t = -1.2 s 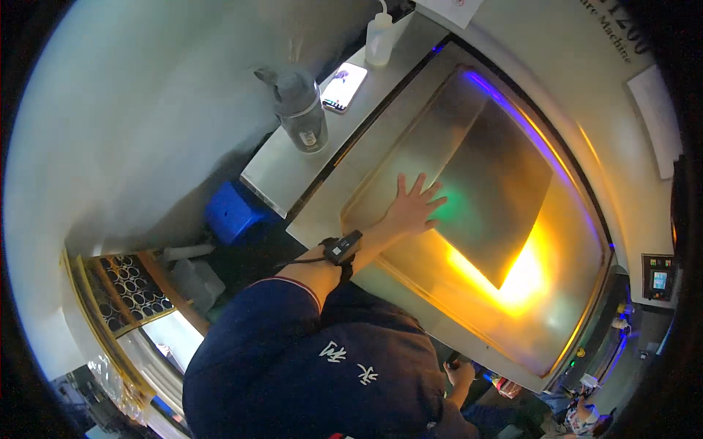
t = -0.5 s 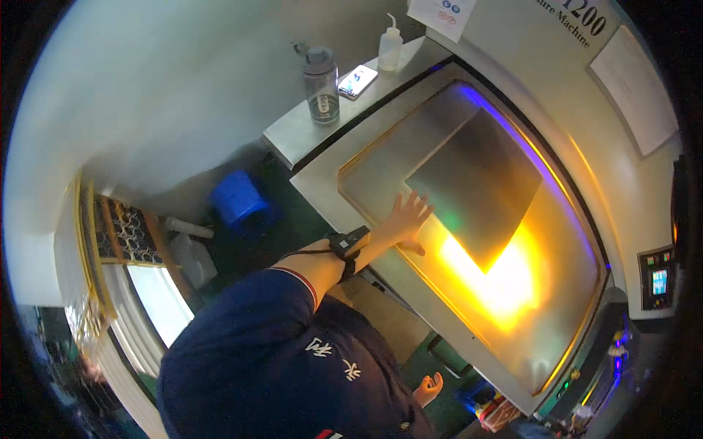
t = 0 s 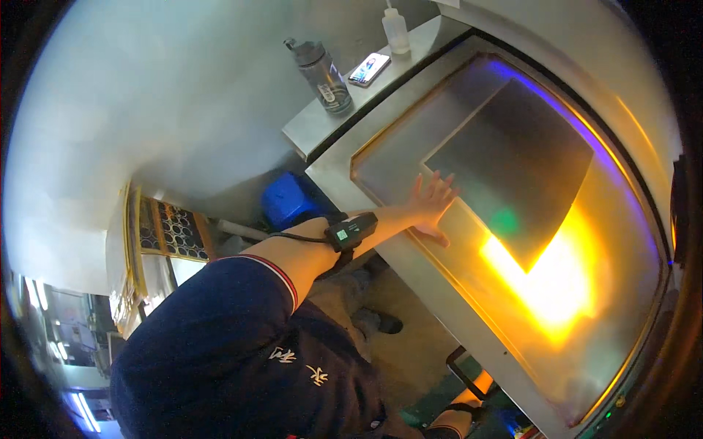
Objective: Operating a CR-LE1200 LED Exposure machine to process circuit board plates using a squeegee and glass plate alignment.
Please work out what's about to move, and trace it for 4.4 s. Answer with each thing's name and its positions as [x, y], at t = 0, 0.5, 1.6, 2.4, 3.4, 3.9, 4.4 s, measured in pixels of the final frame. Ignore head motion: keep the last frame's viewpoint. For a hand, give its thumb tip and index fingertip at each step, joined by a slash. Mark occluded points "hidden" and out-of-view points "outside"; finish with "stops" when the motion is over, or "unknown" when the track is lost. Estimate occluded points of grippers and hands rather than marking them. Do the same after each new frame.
long yellow squeegee: hidden hidden [442, 262] [545, 103] [454, 210] [538, 174] [574, 129]
right hand: [494, 351]/[502, 345] [489, 358]/[496, 350] [472, 313]/[484, 289] [584, 136]/[576, 113] [475, 261]/[488, 234] [569, 217]/[565, 193] [602, 160]/[596, 142]

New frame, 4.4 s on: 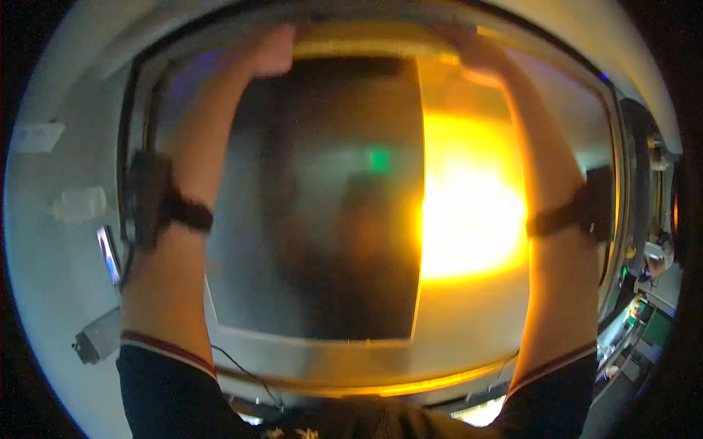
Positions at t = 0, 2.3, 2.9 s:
long yellow squeegee: [371, 40] [429, 329] [299, 86]
left hand: [284, 38]/[313, 13] [364, 352]/[374, 324] [298, 145]/[278, 121]
right hand: [455, 50]/[426, 28] [547, 285]/[559, 271] [460, 363]/[492, 346]

